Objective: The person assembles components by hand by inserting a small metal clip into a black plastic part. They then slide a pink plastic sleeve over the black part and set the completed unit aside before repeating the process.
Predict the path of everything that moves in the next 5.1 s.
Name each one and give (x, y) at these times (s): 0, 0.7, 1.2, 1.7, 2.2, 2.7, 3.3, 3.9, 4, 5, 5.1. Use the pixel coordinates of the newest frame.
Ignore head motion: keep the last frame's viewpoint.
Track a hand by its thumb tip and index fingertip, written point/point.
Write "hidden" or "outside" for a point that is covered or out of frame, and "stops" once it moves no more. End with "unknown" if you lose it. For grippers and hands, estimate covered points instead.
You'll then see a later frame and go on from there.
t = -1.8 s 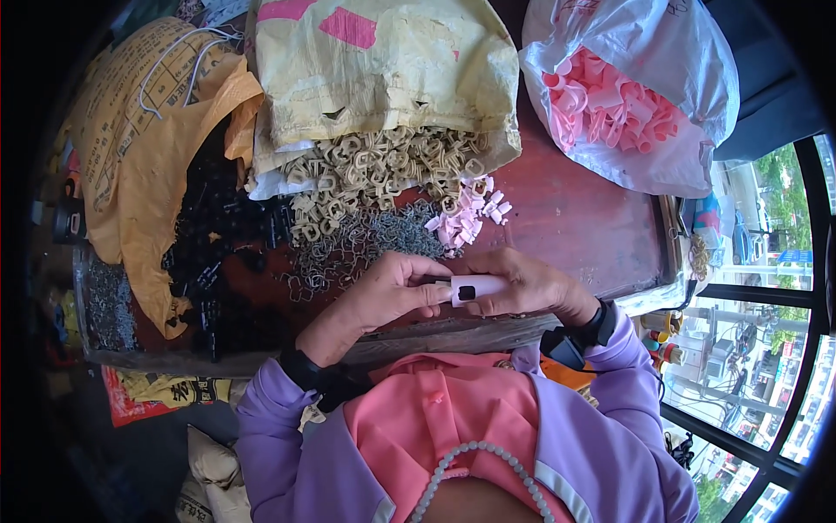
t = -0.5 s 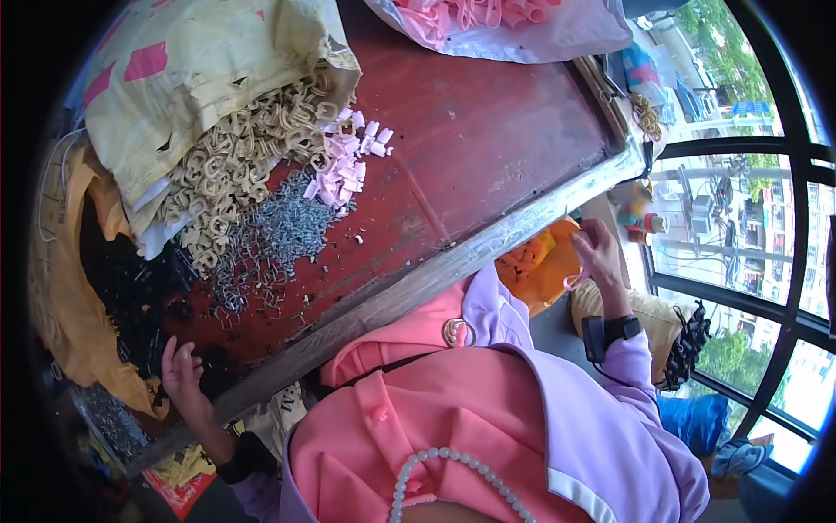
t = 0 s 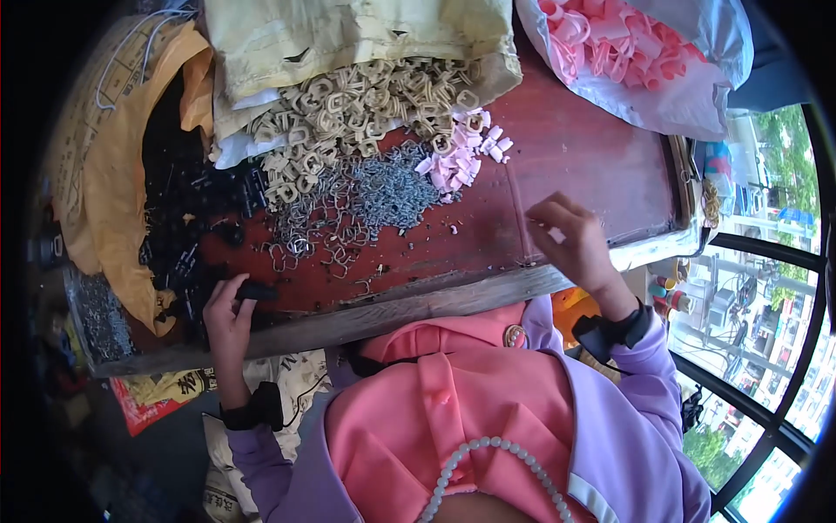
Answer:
black plastic part: (256, 292) (249, 286) (274, 270) (326, 265) (336, 263) (345, 247) (375, 203) (368, 199) (366, 200) (375, 200) (376, 204)
left hand: (251, 299)/(245, 277) (254, 284)/(259, 256) (285, 280)/(287, 260) (357, 270)/(348, 268) (366, 266)/(363, 264) (372, 254)/(371, 248) (400, 208)/(391, 204) (397, 199)/(392, 203) (396, 199)/(393, 204) (351, 207)/(375, 184) (353, 210)/(379, 189)
right hand: (543, 223)/(541, 215) (510, 247)/(505, 239) (455, 254)/(447, 241) (423, 252)/(419, 241) (416, 249)/(417, 239) (423, 235)/(421, 227) (405, 211)/(410, 209) (406, 199)/(412, 208) (405, 198)/(411, 209) (400, 213)/(397, 205) (399, 225)/(395, 216)

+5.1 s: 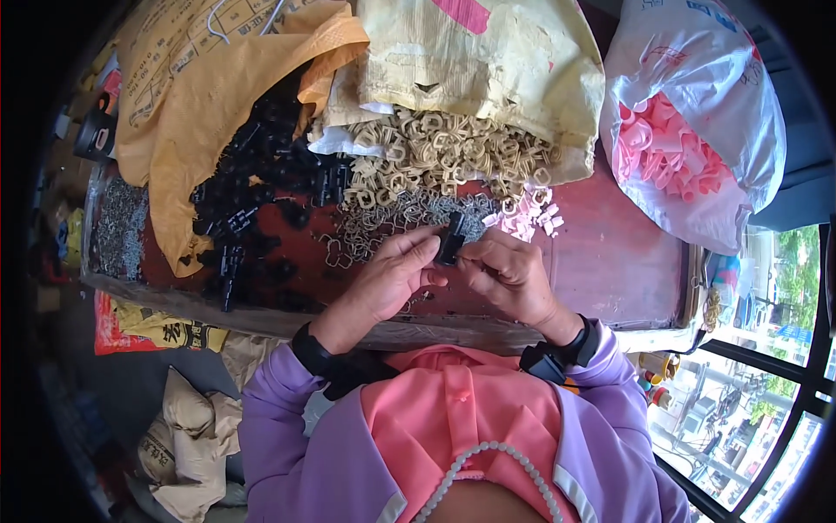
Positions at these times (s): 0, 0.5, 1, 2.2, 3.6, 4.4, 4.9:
black plastic part: (449, 241) (454, 243) (448, 241) (531, 256) hidden hidden hidden
left hand: (431, 240)/(453, 229) (444, 252)/(458, 242) (434, 250)/(453, 240) (422, 232)/(444, 226) (278, 230)/(297, 213) (276, 241)/(291, 223) (291, 240)/(301, 219)
right hand: (467, 266)/(467, 257) (462, 271)/(467, 264) (486, 268)/(489, 262) (525, 294)/(531, 282) (373, 167)/(347, 156) (359, 195)/(341, 187) (360, 211)/(346, 196)

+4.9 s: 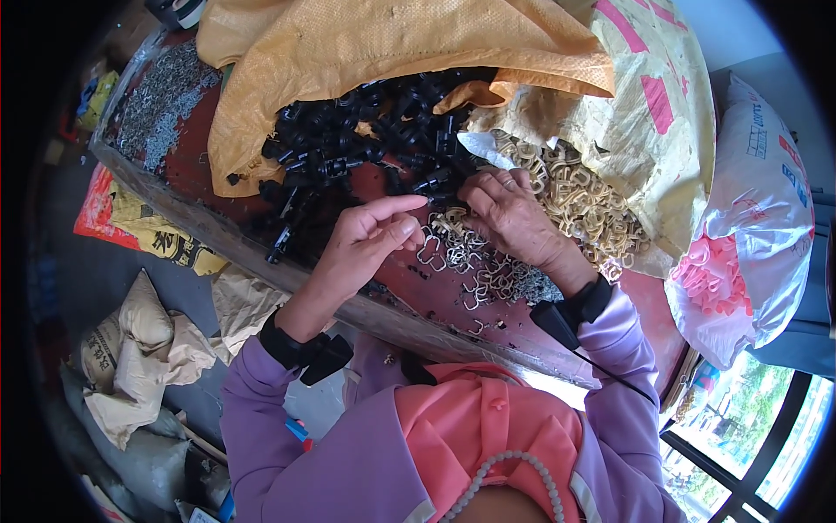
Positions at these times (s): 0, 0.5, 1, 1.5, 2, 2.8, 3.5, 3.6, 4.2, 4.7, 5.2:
black plastic part: (447, 203) (448, 202) (475, 237) (507, 277) (365, 234) (338, 225) (485, 295) (498, 306) (491, 294) (435, 262) (441, 261)
right hand: (475, 219)/(469, 199) (468, 215)/(459, 186) (487, 262)/(486, 211) (510, 299)/(523, 262) (446, 266)/(447, 244) (427, 232)/(424, 217) (493, 322)/(494, 311) (501, 332)/(504, 320) (507, 310)/(511, 298) (476, 265)/(477, 255) (473, 261)/(475, 255)

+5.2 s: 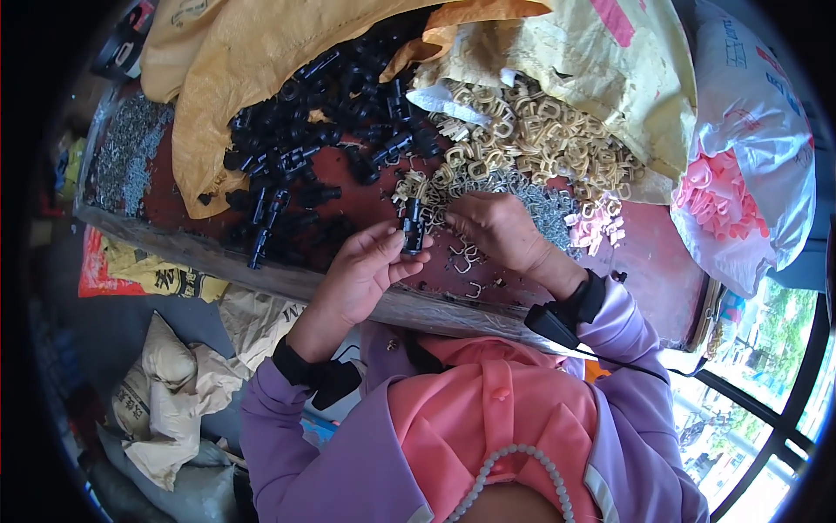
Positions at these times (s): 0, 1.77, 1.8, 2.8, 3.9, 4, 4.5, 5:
black plastic part: (413, 228) (481, 236) (481, 235) (518, 260) (480, 245) (455, 234) (428, 217) (474, 229)
small metal clip: hidden (508, 255) (507, 257) (518, 285) hidden hidden hidden hidden
left hand: (396, 235)/(416, 227) (465, 247)/(480, 230) (465, 245)/(481, 229) (501, 269)/(516, 258) (471, 260)/(482, 248) (447, 248)/(459, 237) (417, 232)/(430, 217) (460, 237)/(477, 224)
right hand: (452, 222)/(454, 215) (521, 251)/(521, 254) (520, 256)/(522, 257) (531, 278)/(539, 276) (528, 285)/(538, 274) (526, 268)/(531, 254) (481, 191)/(480, 180) (492, 256)/(493, 242)

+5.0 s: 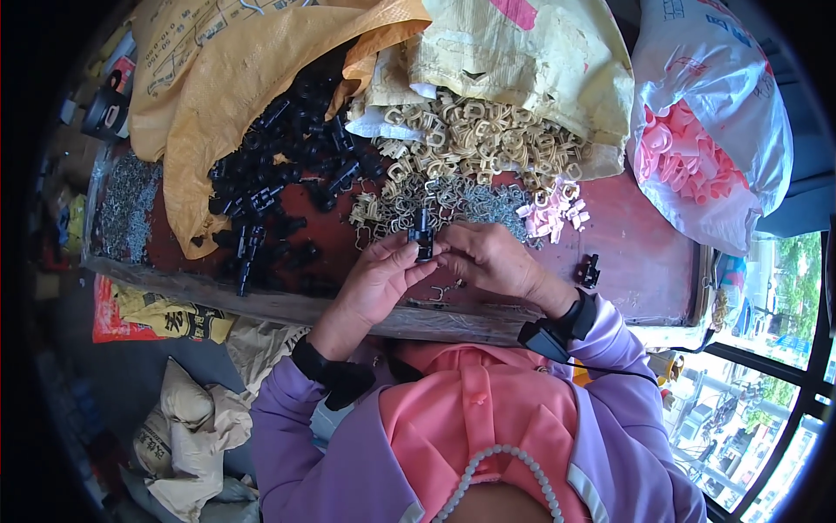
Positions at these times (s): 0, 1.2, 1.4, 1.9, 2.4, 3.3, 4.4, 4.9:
black plastic part: (422, 235) (433, 302) (448, 295) (451, 268) (489, 255) (533, 257) (540, 253) (541, 267)
beige plastic piece: (436, 251) (443, 303) (443, 303) (446, 277) hidden hidden hidden hidden
small pale pink plastic piece: hidden hidden hidden hidden (491, 283) (546, 268) (552, 246) (555, 258)
left hand: (408, 244)/(425, 230) (433, 289)/(440, 296) (437, 299)/(445, 301) (440, 273)/(450, 276) (478, 270)/(484, 260) (522, 254)/(528, 251) (538, 241)/(543, 245) (543, 253)/(550, 258)
right hand: (442, 257)/(442, 245) (463, 305)/(446, 282) (486, 298)/(482, 270) (557, 241)/(557, 234) (502, 297)/(504, 285) (546, 272)/(548, 265) (562, 246)/(566, 250) (559, 257)/(564, 255)

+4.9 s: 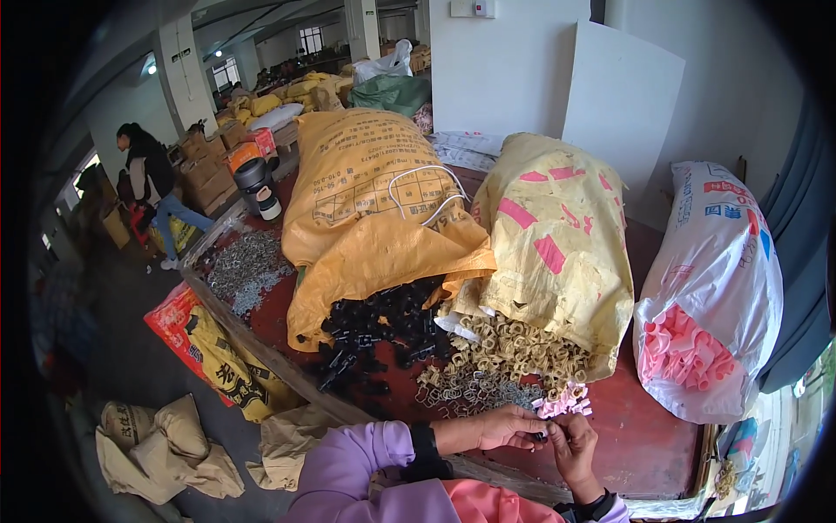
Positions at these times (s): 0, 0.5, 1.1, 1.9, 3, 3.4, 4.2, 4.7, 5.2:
black plastic part: (585, 444) (585, 444) (585, 444) (585, 444) (585, 444) (585, 444) (585, 444) (585, 446) (550, 430)
black plastic part: (539, 433) (530, 402) (523, 384) (524, 391) (535, 427) (532, 432) hidden hidden hidden
beige plastic piece: hidden (524, 403) (516, 388) (516, 392) (535, 429) (533, 435) hidden hidden hidden
pink plastic sleeve: hidden hidden hidden (665, 379) (555, 443) (552, 447) hidden hidden hidden
left hand: (542, 422)/(548, 428) (523, 401)/(530, 410) (515, 384)/(523, 383) (517, 390)/(524, 385) (539, 429)/(543, 427) (537, 437)/(541, 431) (539, 435)/(541, 420) (534, 433)/(539, 427) (539, 430)/(546, 433)
right hand: (551, 425)/(556, 424) (614, 386)/(619, 371) (670, 369)/(670, 354) (659, 391)/(670, 372) (545, 455)/(563, 424) (540, 465)/(553, 427) (602, 516)/(616, 502) (581, 469)/(590, 457) (549, 450)/(553, 440)

